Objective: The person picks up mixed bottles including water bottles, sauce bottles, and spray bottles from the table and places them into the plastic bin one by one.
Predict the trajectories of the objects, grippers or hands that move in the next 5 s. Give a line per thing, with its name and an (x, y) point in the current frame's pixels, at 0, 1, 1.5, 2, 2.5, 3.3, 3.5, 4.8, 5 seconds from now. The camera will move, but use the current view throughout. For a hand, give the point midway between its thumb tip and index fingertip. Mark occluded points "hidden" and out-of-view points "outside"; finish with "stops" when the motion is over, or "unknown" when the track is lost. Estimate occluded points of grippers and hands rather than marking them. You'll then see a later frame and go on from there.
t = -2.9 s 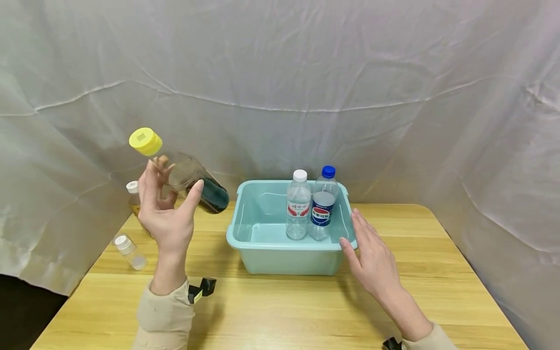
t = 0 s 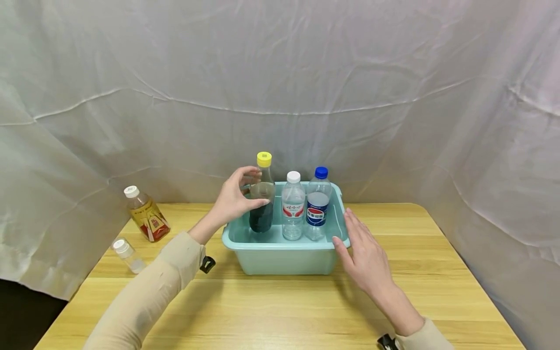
left hand: (265, 185) (267, 195) (265, 193) (261, 194) (252, 186) (199, 198) (185, 207) (119, 242) (120, 243)

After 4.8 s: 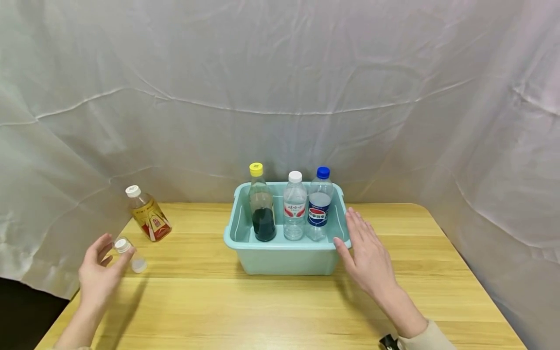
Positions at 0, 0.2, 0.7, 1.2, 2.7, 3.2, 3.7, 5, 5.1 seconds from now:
small clear bottle with white cap: (132, 257) (133, 257) (132, 257) (132, 257) (163, 239) (175, 230) (189, 218) (270, 214) (274, 216)
left hand: (121, 241) (122, 242) (125, 244) (125, 244) (157, 228) (170, 216) (185, 203) (272, 204) (277, 205)

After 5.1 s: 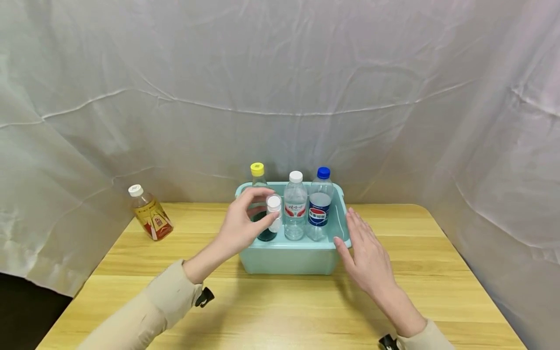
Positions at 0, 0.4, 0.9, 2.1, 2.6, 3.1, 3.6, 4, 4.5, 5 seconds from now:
small clear bottle with white cap: (275, 215) (292, 219) (302, 226) (314, 235) stops
left hand: (278, 204) (295, 209) (305, 218) (316, 230) (317, 229) (318, 223) (321, 208) (305, 191) (254, 171) (185, 170)

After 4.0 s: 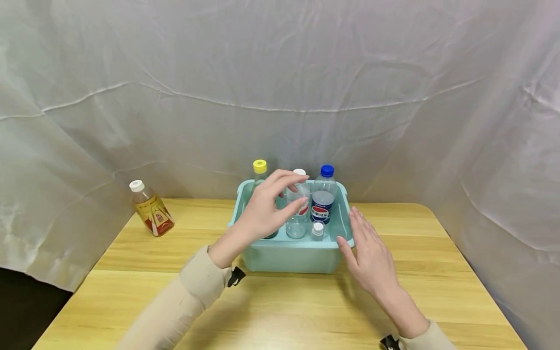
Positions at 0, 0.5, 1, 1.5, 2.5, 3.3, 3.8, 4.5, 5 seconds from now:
tea bottle with yellow and red label: (152, 209) (152, 209) (152, 209) (152, 209) (153, 207) (160, 206) (167, 200) (181, 192) (203, 187)
left hand: (308, 190) (257, 169) (186, 166) (144, 189) (142, 196) (148, 193) (157, 188) (170, 181) (191, 177)

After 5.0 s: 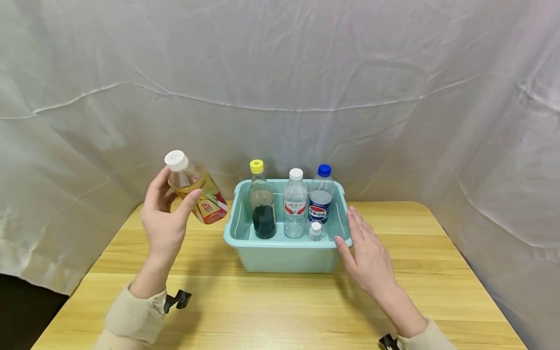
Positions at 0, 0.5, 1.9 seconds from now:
tea bottle with yellow and red label: (198, 190) (228, 192) (283, 216)
left hand: (187, 178) (220, 183) (285, 207)

